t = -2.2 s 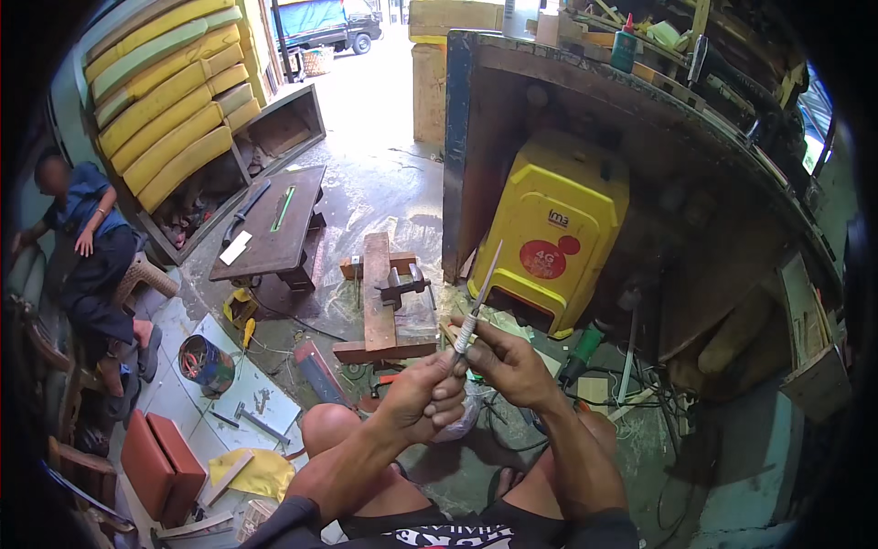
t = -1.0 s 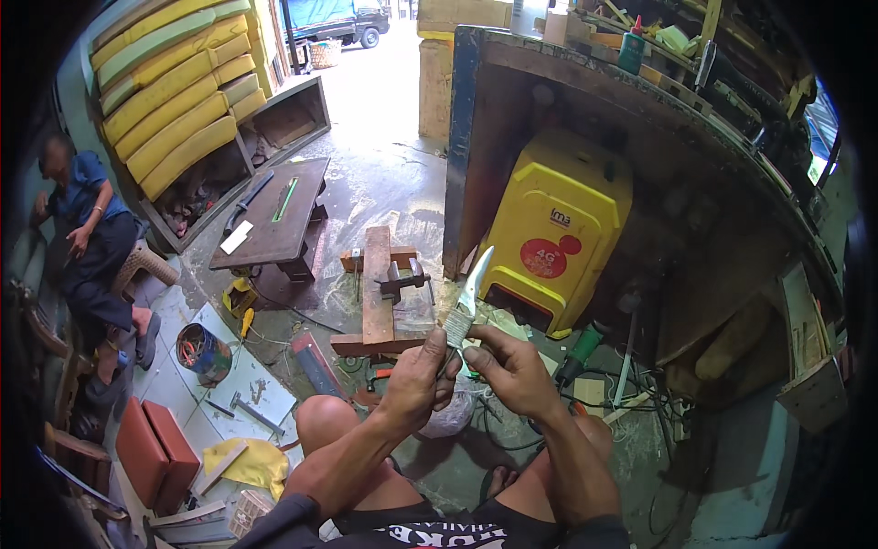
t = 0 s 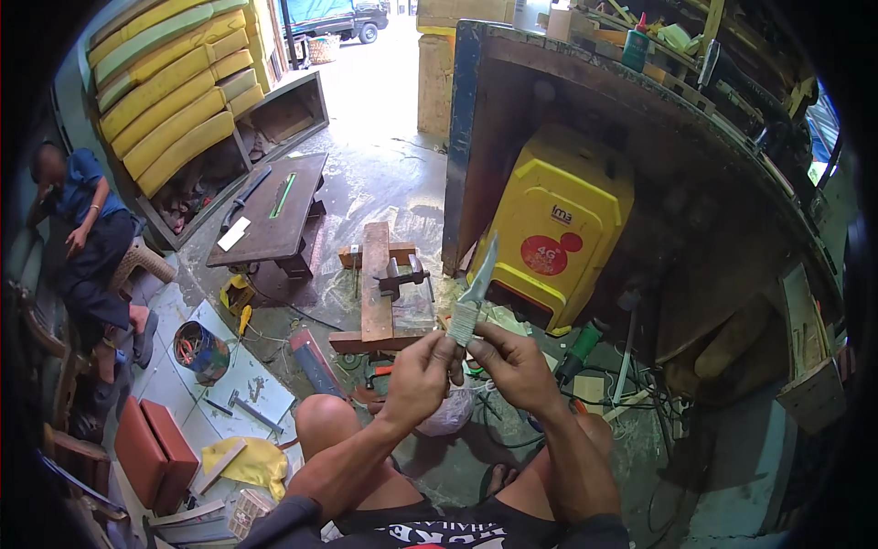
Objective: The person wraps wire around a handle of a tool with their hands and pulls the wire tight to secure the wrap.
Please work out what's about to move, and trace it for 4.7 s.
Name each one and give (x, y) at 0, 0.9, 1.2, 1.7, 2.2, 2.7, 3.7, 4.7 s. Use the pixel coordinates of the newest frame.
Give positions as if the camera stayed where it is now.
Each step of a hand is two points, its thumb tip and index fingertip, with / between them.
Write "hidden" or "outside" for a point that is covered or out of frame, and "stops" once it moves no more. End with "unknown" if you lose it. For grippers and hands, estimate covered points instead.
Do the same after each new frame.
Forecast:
small knife with wire-wrapped handle: (469, 305) (488, 315) (470, 305) (491, 314) (496, 317) (470, 305) (475, 314) (474, 317)
left hand: (451, 340)/(459, 359) (460, 345)/(471, 368) (449, 336)/(472, 363) (436, 332)/(458, 386) (475, 360)/(465, 328) (436, 332)/(441, 321) (437, 332)/(465, 349) (443, 336)/(456, 367)
right hand: (471, 346)/(463, 332) (471, 352)/(464, 330) (473, 345)/(467, 321) (478, 354)/(460, 331) (476, 348)/(469, 329) (462, 353)/(450, 330) (466, 348)/(457, 323) (467, 363)/(461, 346)

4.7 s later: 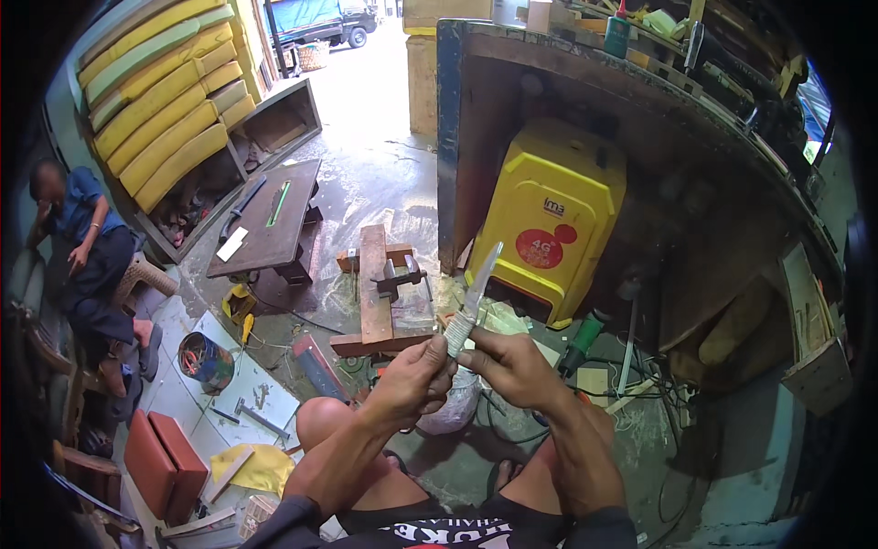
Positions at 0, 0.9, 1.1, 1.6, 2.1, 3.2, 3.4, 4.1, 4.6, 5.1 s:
small knife with wire-wrapped handle: (468, 313) (469, 298) (468, 300) (479, 312) (465, 301) (460, 299) (463, 298) (475, 294) (458, 296) (461, 300)
left hand: (438, 333)/(452, 363) (432, 331)/(449, 354) (432, 330)/(451, 355) (432, 335)/(447, 366) (442, 338)/(447, 354) (458, 348)/(456, 360) (440, 337)/(441, 353) (446, 335)/(465, 353) (441, 335)/(452, 352) (439, 336)/(450, 354)
right hand: (463, 359)/(457, 342) (461, 343)/(456, 315) (460, 343)/(454, 315) (462, 350)/(448, 325) (459, 345)/(447, 332) (463, 342)/(456, 337) (467, 347)/(459, 338) (461, 333)/(459, 325) (459, 341)/(448, 327) (464, 344)/(449, 327)

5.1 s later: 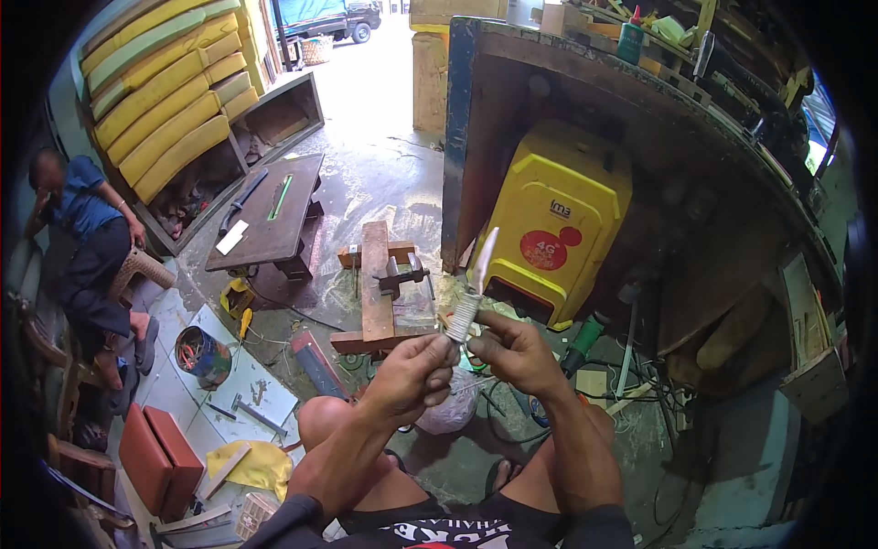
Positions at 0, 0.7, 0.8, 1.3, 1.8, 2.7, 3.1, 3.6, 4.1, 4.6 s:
left hand: (446, 336)/(457, 355) (447, 334)/(464, 359) (443, 331)/(463, 355) (439, 330)/(460, 349) (454, 338)/(475, 366) (453, 343)/(473, 373) (453, 335)/(459, 357) (449, 332)/(449, 339) (446, 337)/(460, 356) (448, 330)/(448, 320)

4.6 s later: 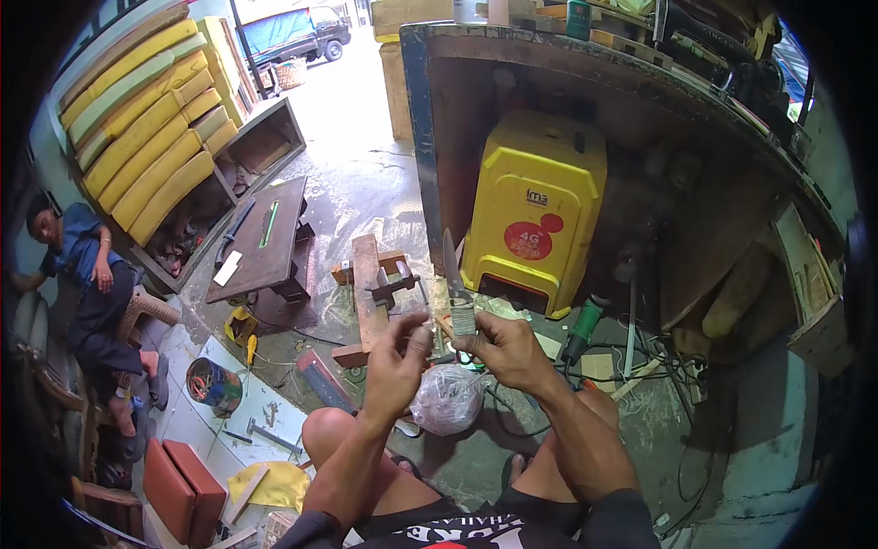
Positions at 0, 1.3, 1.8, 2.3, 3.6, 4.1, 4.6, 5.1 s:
small knife with wire-wrapped handle: (460, 301) (431, 309) (451, 361) (450, 364) (402, 318) (469, 380) (418, 344) (431, 349)
left hand: (433, 332)/(434, 323) (438, 359)/(456, 326) (453, 398)/(451, 373) (465, 401)/(459, 370) (413, 335)/(404, 314) (473, 407)/(459, 388) (423, 357)/(411, 329) (436, 365)/(429, 333)
right hand: (455, 344)/(458, 332) (453, 366)/(458, 363) (473, 376)/(471, 368) (464, 358)/(463, 357) (462, 389)/(453, 378) (479, 340)/(476, 330) (450, 373)/(444, 367) (461, 398)/(462, 392)

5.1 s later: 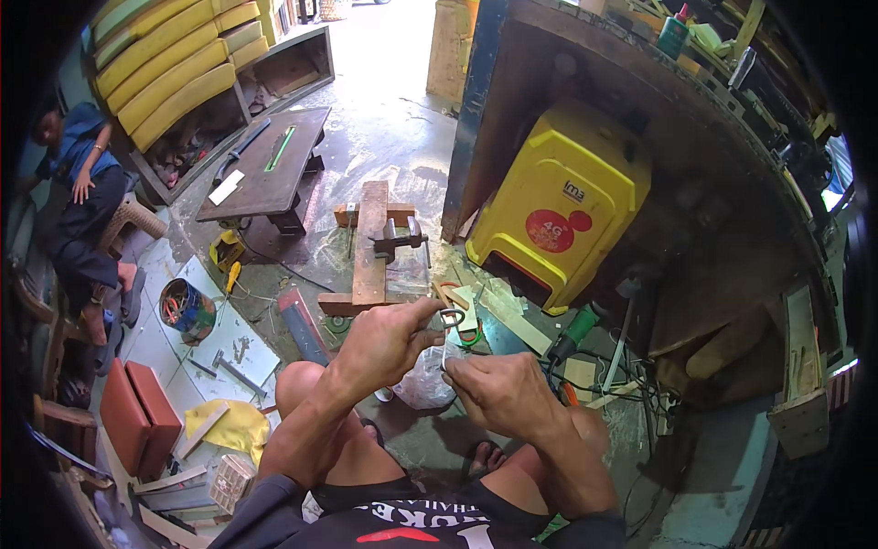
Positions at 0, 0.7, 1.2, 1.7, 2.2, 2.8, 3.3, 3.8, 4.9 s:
small knife with wire-wrapped handle: (438, 321) (450, 348) (454, 355) (435, 336) (436, 329) (454, 361) (461, 377) (434, 335) (446, 330)
left hand: (439, 340)/(440, 304) (453, 364)/(455, 337) (463, 377)/(453, 347) (442, 353)/(438, 319) (443, 347)/(441, 312) (455, 380)/(448, 358) (460, 407)/(456, 377) (461, 347)/(448, 315) (462, 338)/(455, 317)
right hand: (460, 383)/(463, 376) (479, 379)/(482, 371) (473, 348)/(465, 341) (457, 359)/(452, 346) (464, 375)/(472, 370) (472, 369)/(485, 362) (472, 377)/(480, 362) (472, 342)/(457, 320) (468, 333)/(469, 320)

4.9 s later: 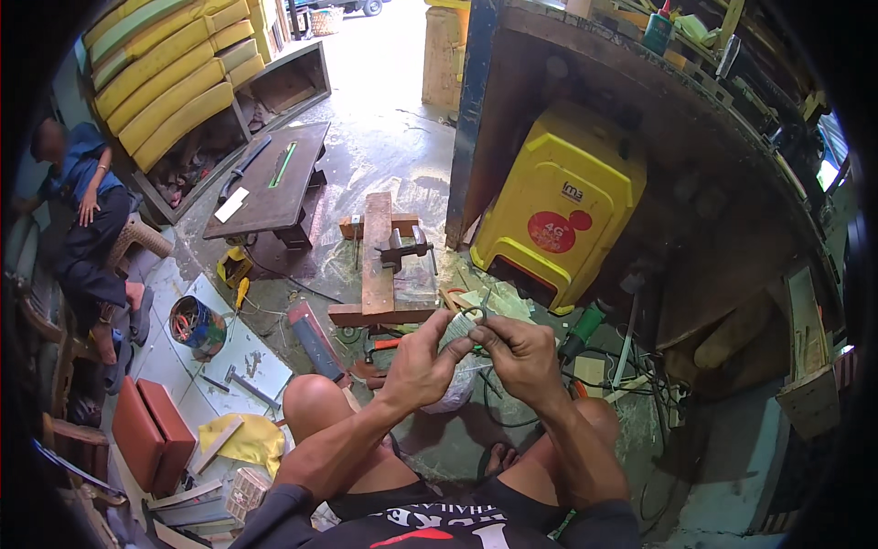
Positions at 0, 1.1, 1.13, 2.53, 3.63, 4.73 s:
left hand: (471, 339)/(463, 320) (457, 341)/(456, 316) (457, 347)/(459, 321) (456, 331)/(454, 306) (473, 356)/(476, 344) (468, 338)/(470, 330)
right hand: (477, 334)/(477, 321) (480, 352)/(482, 343) (479, 355)/(482, 346) (472, 339)/(470, 326) (486, 324)/(481, 320) (480, 328)/(478, 323)

